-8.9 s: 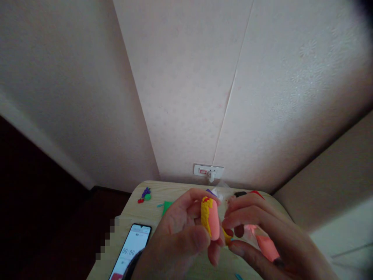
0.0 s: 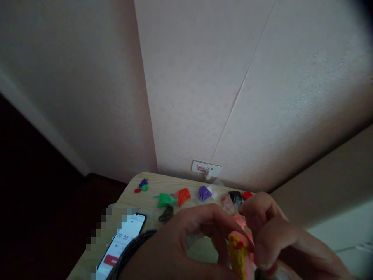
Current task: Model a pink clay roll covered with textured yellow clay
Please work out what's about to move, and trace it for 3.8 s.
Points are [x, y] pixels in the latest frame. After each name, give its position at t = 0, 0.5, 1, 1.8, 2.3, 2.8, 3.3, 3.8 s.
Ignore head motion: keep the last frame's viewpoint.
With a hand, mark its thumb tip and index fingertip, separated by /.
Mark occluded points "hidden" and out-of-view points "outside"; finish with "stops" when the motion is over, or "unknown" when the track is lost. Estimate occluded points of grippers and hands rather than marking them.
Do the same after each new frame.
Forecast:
left hand: outside/[244, 253] outside/[242, 242] outside/[243, 247] outside/[248, 246] outside/[245, 247] outside/[245, 251] outside/[244, 248] outside/[243, 251]

